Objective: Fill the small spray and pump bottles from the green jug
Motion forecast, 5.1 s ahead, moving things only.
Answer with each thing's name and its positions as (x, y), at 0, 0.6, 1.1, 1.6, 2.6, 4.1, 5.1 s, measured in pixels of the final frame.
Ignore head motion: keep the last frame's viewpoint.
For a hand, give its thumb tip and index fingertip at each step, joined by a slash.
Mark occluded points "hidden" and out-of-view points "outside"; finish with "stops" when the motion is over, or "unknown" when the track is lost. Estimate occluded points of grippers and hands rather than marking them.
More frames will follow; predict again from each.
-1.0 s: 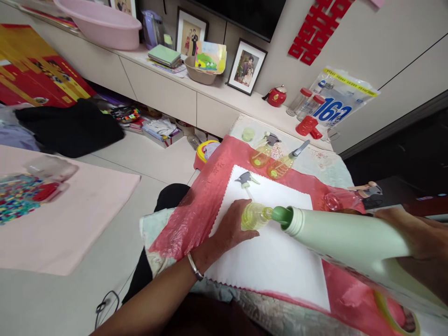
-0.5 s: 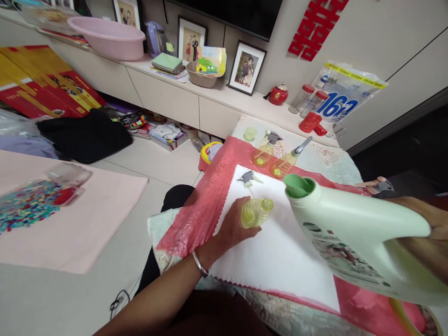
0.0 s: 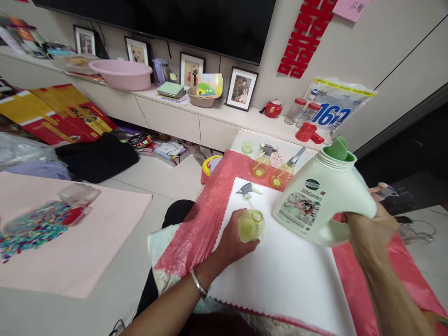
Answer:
pale green detergent jug: (323, 198) (311, 197) (322, 203) stops
small yellow bottle: (249, 226) (253, 227) (244, 217) (232, 220) (257, 239) (257, 239) (258, 249)
grey and green spray head: (246, 190) (246, 190) (246, 190) (244, 190) (323, 205) (274, 231) (271, 239)
left hand: (257, 240)/(246, 211) (266, 246)/(249, 211) (252, 236)/(240, 208) (238, 239)/(231, 210) (268, 265)/(254, 220) (272, 243)/(270, 234) (265, 237)/(262, 227)
right hand: (346, 204)/(346, 199) (324, 212)/(333, 205) (259, 210)/(260, 207) (242, 196)/(248, 196) (305, 222)/(308, 206) (266, 242)/(267, 229) (264, 242)/(260, 233)

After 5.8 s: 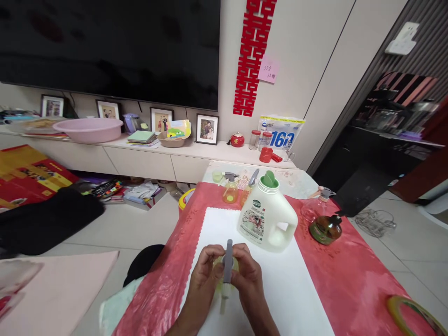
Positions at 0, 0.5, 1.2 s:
grey and green spray head: (227, 269) (224, 273) (217, 268)
left hand: (222, 260)/(222, 257) (217, 262)/(218, 248) (217, 258)/(217, 248)
right hand: (227, 270)/(226, 256) (227, 275)/(224, 259) (221, 273)/(219, 267)

